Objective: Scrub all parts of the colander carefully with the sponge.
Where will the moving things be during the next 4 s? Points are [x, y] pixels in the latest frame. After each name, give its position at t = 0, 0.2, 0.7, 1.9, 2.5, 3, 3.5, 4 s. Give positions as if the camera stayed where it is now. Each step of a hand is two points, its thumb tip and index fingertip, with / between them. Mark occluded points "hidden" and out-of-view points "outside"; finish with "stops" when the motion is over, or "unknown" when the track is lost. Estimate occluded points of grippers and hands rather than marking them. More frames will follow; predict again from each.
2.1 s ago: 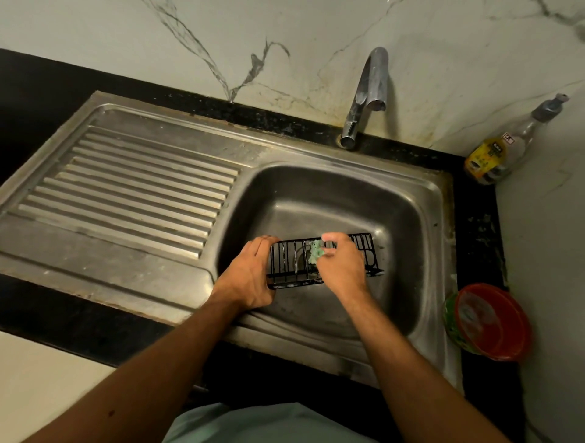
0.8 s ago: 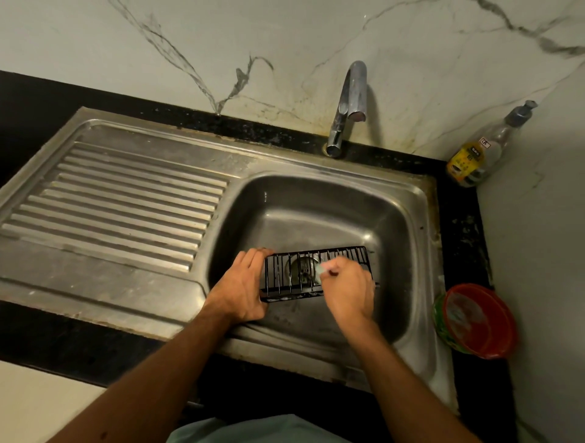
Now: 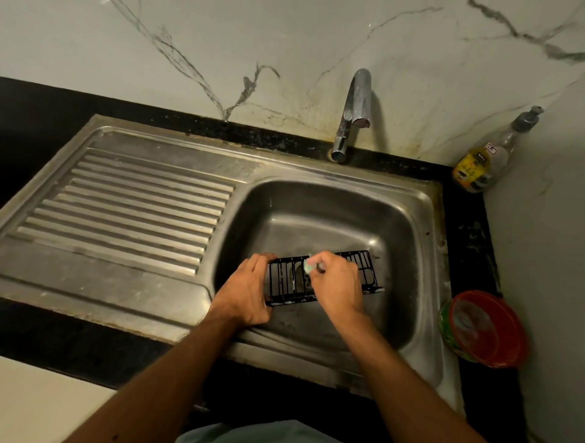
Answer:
small green sponge: [311, 266] [315, 285] [312, 288] [332, 258] [343, 264] [343, 273] [336, 265] [342, 278]
right hand: [312, 270]/[305, 264] [316, 284]/[314, 277] [313, 286]/[311, 284] [335, 258]/[333, 254] [348, 270]/[342, 261] [350, 275]/[338, 268] [339, 272]/[335, 263] [343, 280]/[335, 272]

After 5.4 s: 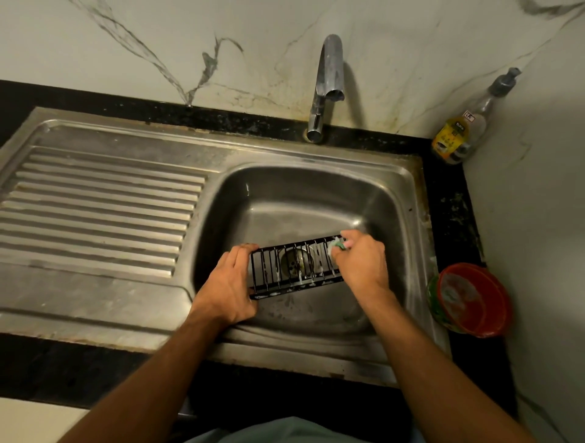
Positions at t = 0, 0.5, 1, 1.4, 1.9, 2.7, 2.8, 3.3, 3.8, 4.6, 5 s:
black wire basket colander: [303, 265] [303, 265] [303, 266] [305, 266] [304, 269] [303, 265] [304, 267] [303, 266] [304, 251] [288, 266] [295, 261]
small green sponge: [336, 246] [349, 242] [345, 241] [360, 253] [365, 266] [359, 251] [366, 260] [361, 259] [324, 236] [290, 251] [290, 261]
left hand: [259, 296]/[255, 244] [258, 297]/[254, 244] [258, 300]/[256, 244] [258, 298]/[255, 245] [260, 299]/[257, 246] [257, 297]/[255, 247] [257, 298]/[256, 247] [258, 299]/[256, 248] [272, 299]/[261, 241] [285, 305]/[277, 271] [285, 304]/[275, 261]
right hand: [335, 246]/[336, 239] [346, 241]/[347, 237] [354, 235]/[349, 231] [363, 251]/[362, 247] [361, 265]/[361, 269] [370, 257]/[358, 264] [369, 264]/[359, 263] [357, 256]/[356, 258] [329, 238]/[332, 240] [297, 246]/[284, 239] [301, 261]/[286, 253]

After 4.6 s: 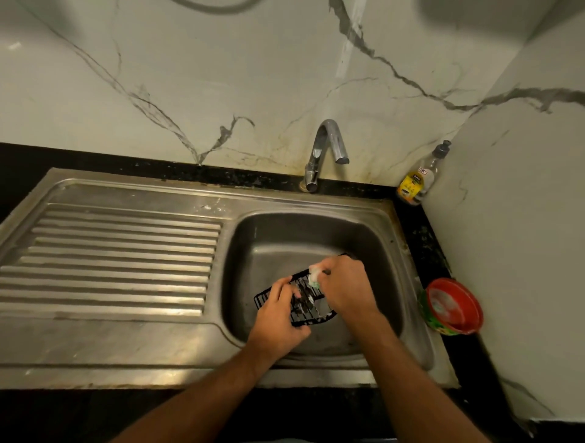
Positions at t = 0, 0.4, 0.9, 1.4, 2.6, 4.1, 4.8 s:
black wire basket colander: [309, 294] [313, 289] [308, 280] [311, 287] [310, 274] [304, 295] [307, 296]
small green sponge: [316, 278] [316, 287] [316, 291] [315, 294] [309, 280] [315, 272] [313, 268]
left hand: [310, 329]/[300, 299] [310, 328]/[295, 292] [308, 325]/[290, 290] [307, 328]/[293, 297] [303, 320]/[287, 284] [305, 327]/[291, 290] [306, 327]/[296, 281]
right hand: [323, 273]/[310, 269] [325, 286]/[311, 280] [317, 296]/[316, 297] [319, 295]/[310, 295] [315, 279]/[307, 278] [321, 275]/[308, 265] [315, 271]/[314, 274]

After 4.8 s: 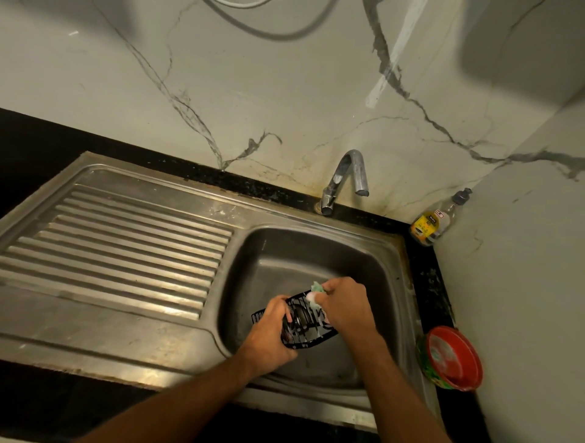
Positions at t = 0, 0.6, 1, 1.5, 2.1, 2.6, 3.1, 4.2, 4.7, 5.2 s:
black wire basket colander: [305, 319] [309, 330] [306, 329] [307, 324] [304, 322] [308, 327] [309, 328] [312, 326] stops
small green sponge: [316, 292] [321, 301] [318, 302] [328, 305] [324, 296] [331, 309] [330, 310] [345, 311] [350, 313] [355, 310]
left hand: [299, 351]/[296, 302] [316, 365]/[312, 306] [316, 363]/[309, 303] [314, 354]/[302, 300] [308, 356]/[300, 300] [315, 366]/[308, 305] [315, 364]/[309, 305] [309, 362]/[307, 305] stops
right hand: [318, 296]/[317, 299] [321, 307]/[314, 306] [318, 310]/[313, 302] [335, 304]/[334, 295] [327, 300]/[320, 282] [332, 312]/[325, 293] [328, 315]/[329, 302] [345, 308]/[339, 313] [358, 309]/[354, 315] [352, 312]/[351, 307]

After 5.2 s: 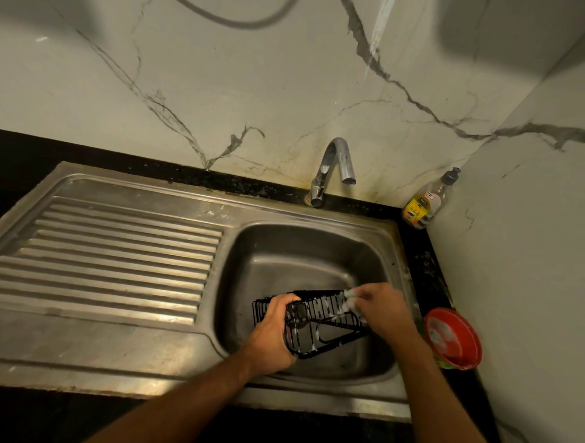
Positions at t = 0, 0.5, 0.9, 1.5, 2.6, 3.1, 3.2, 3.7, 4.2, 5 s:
black wire basket colander: [314, 322] [312, 320] [312, 316] [313, 315] [307, 309] [305, 304] stops
small green sponge: [351, 301] [355, 300] [354, 295] [357, 307] [334, 296] [312, 319] [321, 324] [305, 307] [304, 314] [342, 303]
left hand: [311, 357]/[305, 300] [308, 353]/[301, 299] [307, 350]/[298, 296] [302, 347]/[295, 294] [299, 345]/[289, 291] [295, 341]/[286, 290] [295, 341]/[286, 290] [294, 338]/[283, 287] stops
right hand: [349, 303]/[347, 298] [354, 303]/[351, 294] [352, 297]/[350, 291] [361, 302]/[350, 295] [338, 298]/[329, 285] [319, 327]/[307, 317] [326, 330]/[312, 322] [314, 308]/[301, 300] [315, 328]/[296, 312] [345, 307]/[339, 297]

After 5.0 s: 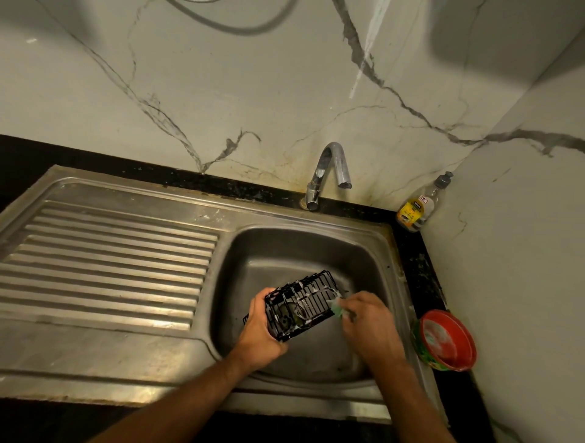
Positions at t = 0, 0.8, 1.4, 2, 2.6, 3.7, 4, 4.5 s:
black wire basket colander: [298, 306] [300, 302] [302, 301] [296, 298] [301, 302] [311, 305] [310, 304] [314, 313]
small green sponge: [339, 307] [301, 319] [292, 335] [323, 294] [348, 290] [290, 314] [292, 283] [288, 298]
left hand: [287, 344]/[278, 292] [287, 341]/[275, 291] [299, 340]/[278, 289] [290, 339]/[275, 289] [288, 345]/[275, 293] [283, 352]/[276, 301] [282, 350]/[273, 301] [281, 355]/[276, 309]
right hand: [342, 311]/[336, 301] [312, 324]/[299, 310] [300, 340]/[285, 334] [322, 289]/[320, 287] [347, 289]/[346, 284] [292, 312]/[283, 312] [299, 284]/[289, 270] [287, 300]/[290, 313]

